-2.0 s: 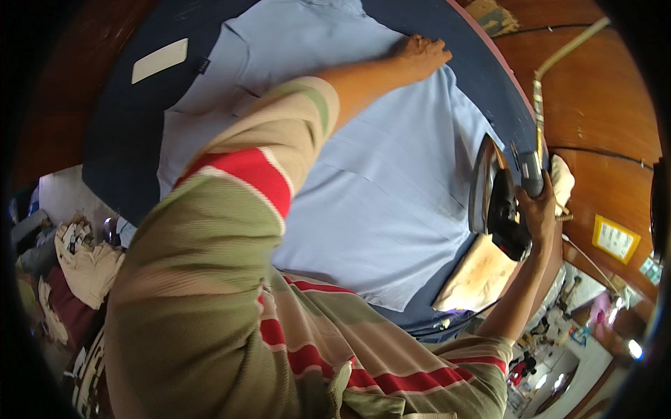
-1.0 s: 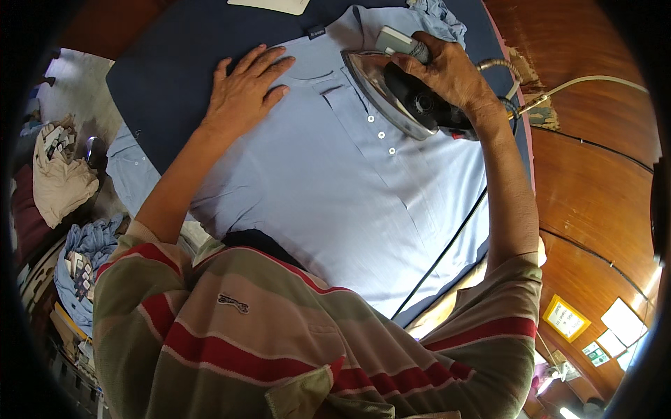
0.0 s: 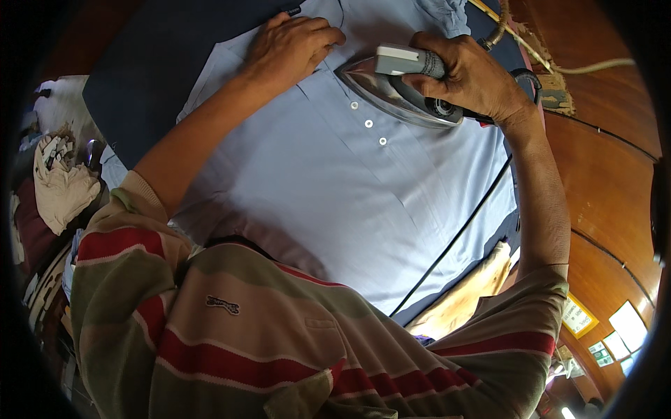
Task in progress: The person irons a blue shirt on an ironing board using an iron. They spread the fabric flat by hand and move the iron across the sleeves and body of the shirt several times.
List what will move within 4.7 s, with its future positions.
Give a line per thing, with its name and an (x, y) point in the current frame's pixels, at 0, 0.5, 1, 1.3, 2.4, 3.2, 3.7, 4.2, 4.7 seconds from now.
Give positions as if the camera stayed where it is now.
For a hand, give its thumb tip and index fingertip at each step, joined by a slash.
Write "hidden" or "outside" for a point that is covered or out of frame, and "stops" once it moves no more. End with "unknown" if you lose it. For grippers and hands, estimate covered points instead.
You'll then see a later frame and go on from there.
steam iron: (409, 88) (411, 104) (411, 98) (410, 103) (473, 103) (390, 62) (365, 60) (345, 63) (313, 74)
left hand: (327, 48)/(333, 43) (322, 48)/(336, 43) (322, 44)/(336, 40) (320, 45)/(335, 40) (346, 99)/(366, 80) (396, 193)/(399, 188) (407, 199)/(410, 197) (405, 206)/(408, 202) (406, 209)/(407, 203)
right hand: (402, 85)/(407, 55) (417, 114)/(415, 79) (409, 97)/(414, 69) (410, 102)/(416, 78) (476, 82)/(484, 67) (390, 53)/(397, 27) (364, 49)/(370, 20) (342, 61)/(343, 31) (307, 79)/(297, 42)

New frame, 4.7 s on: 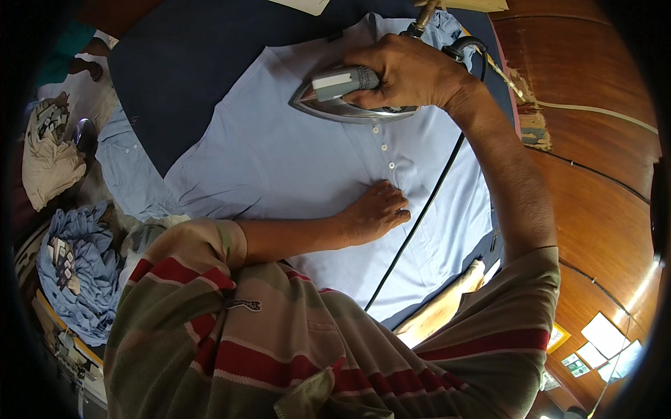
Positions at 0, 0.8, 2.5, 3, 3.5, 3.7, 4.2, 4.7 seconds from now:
steam iron: (353, 96) (386, 101) (335, 183) (338, 170) (343, 170) (341, 167) (344, 173) (349, 172)
left hand: (400, 222)/(401, 218) (268, 54)/(263, 44) (348, 82)/(354, 77) (331, 76)/(339, 72) (302, 69)/(314, 61) (330, 93)/(352, 87) (325, 89)/(349, 84) (324, 87)/(347, 80)
right hand: (349, 99)/(343, 65) (390, 96)/(396, 74) (368, 142)/(387, 157) (364, 138)/(381, 152) (370, 138)/(387, 157) (371, 139)/(386, 159) (368, 147)/(384, 163) (373, 145)/(387, 160)

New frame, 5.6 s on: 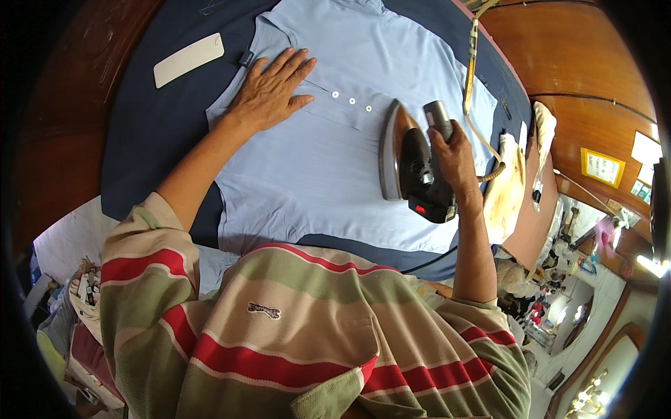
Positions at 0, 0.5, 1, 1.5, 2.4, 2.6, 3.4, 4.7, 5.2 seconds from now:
steam iron: (414, 160) (453, 188) (511, 190) (518, 194) stops
left hand: (306, 95)/(310, 60) (303, 103)/(309, 55) (323, 213)/(326, 188) (220, 207)/(202, 208) (274, 104)/(275, 92) (277, 110)/(276, 102) (278, 99)/(275, 96) (295, 124)/(290, 105) (302, 127)/(295, 97)
right hand: (431, 127)/(438, 129) (468, 170)/(474, 155) (524, 181)/(529, 175) (435, 239)/(442, 229) (305, 104)/(300, 94) (297, 113)/(297, 101) (305, 117)/(294, 103) (467, 149)/(478, 137) (480, 149)/(494, 138)

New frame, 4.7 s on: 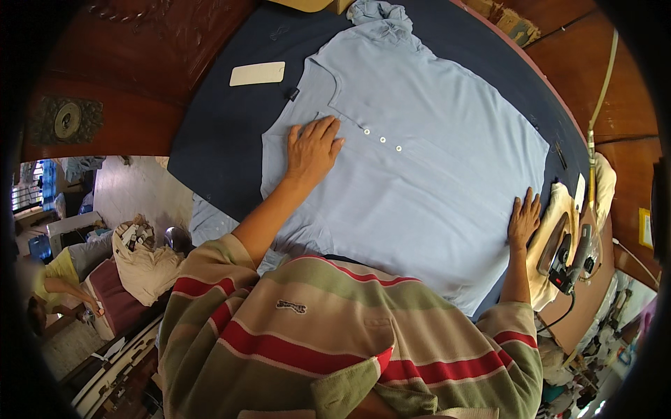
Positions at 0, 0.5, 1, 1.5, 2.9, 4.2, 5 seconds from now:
steam iron: (564, 253) (564, 253) (564, 253) (559, 247) (349, 178) (434, 110) (375, 99)
left hand: (339, 140)/(338, 123) (345, 144)/(342, 118) (348, 150)/(346, 120) (349, 155)/(350, 120) (334, 112)/(333, 108) (264, 133)/(257, 117) (256, 152)/(245, 137)
right hand: (517, 199)/(531, 188) (530, 200)/(546, 189) (576, 226)/(584, 227) (572, 236)/(582, 228) (358, 135)/(385, 150) (443, 85)/(459, 76) (380, 89)/(384, 70)

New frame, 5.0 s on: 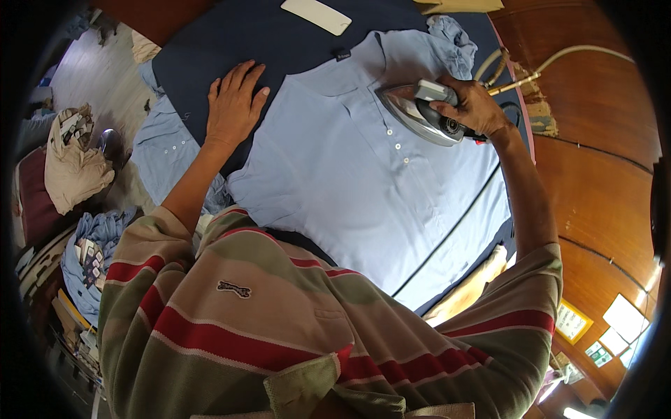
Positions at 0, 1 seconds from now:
steam iron: (424, 112) (390, 271)
left hand: (264, 89)/(259, 68) (251, 162)/(254, 155)
right hand: (429, 106)/(436, 90) (406, 268)/(427, 250)

